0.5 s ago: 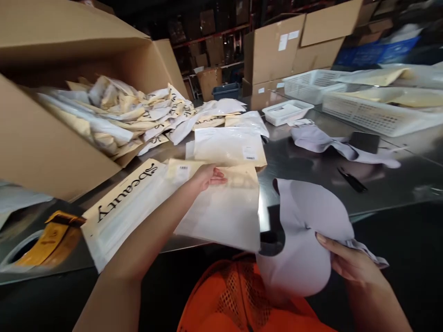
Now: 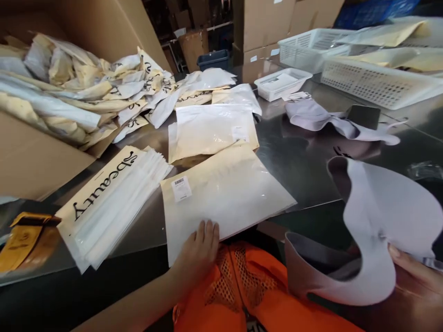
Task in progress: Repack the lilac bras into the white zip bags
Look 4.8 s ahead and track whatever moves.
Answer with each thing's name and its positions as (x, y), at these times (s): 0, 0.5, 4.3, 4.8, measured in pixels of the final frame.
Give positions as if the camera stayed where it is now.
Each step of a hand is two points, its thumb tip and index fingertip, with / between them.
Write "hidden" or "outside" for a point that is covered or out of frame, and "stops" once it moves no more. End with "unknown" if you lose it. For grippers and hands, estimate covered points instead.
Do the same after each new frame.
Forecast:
white and cream zip bag: (221, 198) (217, 182) (267, 195) (254, 193)
left hand: (215, 245)/(217, 228) (233, 221)/(231, 224) (216, 207)/(217, 194) (221, 229)/(221, 235)

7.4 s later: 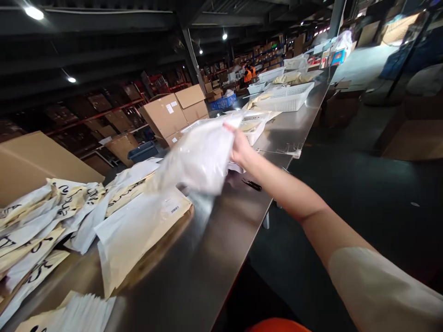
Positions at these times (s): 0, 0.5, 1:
white and cream zip bag: (197, 157) (235, 114) (235, 114)
right hand: (227, 105)/(212, 114) (233, 189)/(231, 182) (252, 212)/(246, 206)

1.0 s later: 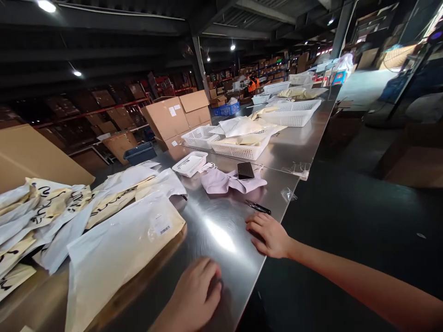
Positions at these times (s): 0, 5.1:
left hand: (215, 281)/(220, 282) (213, 325)/(215, 278)

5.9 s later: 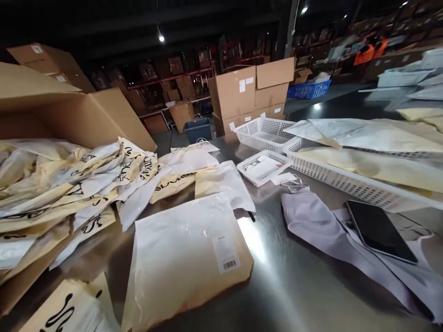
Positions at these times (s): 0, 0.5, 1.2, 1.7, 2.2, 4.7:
white and cream zip bag: (187, 258) (187, 258) outside outside outside hidden

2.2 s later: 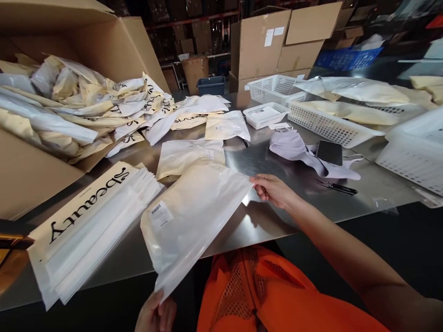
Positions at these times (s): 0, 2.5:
right hand: (244, 179)/(253, 188) (248, 189)/(242, 181)

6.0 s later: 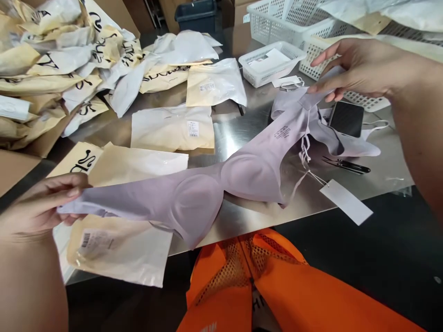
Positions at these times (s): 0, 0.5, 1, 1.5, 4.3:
lilac bra with hang tag: (221, 180) (218, 187) (223, 187) (220, 188) (226, 189)
left hand: (84, 185)/(78, 200) (180, 180)/(174, 176) (196, 177)/(186, 186) (193, 173)/(184, 183) (177, 187)/(177, 196)
right hand: (310, 90)/(313, 78) (217, 186)/(222, 183) (199, 211)/(199, 213) (203, 231)/(207, 233) (299, 141)/(300, 106)

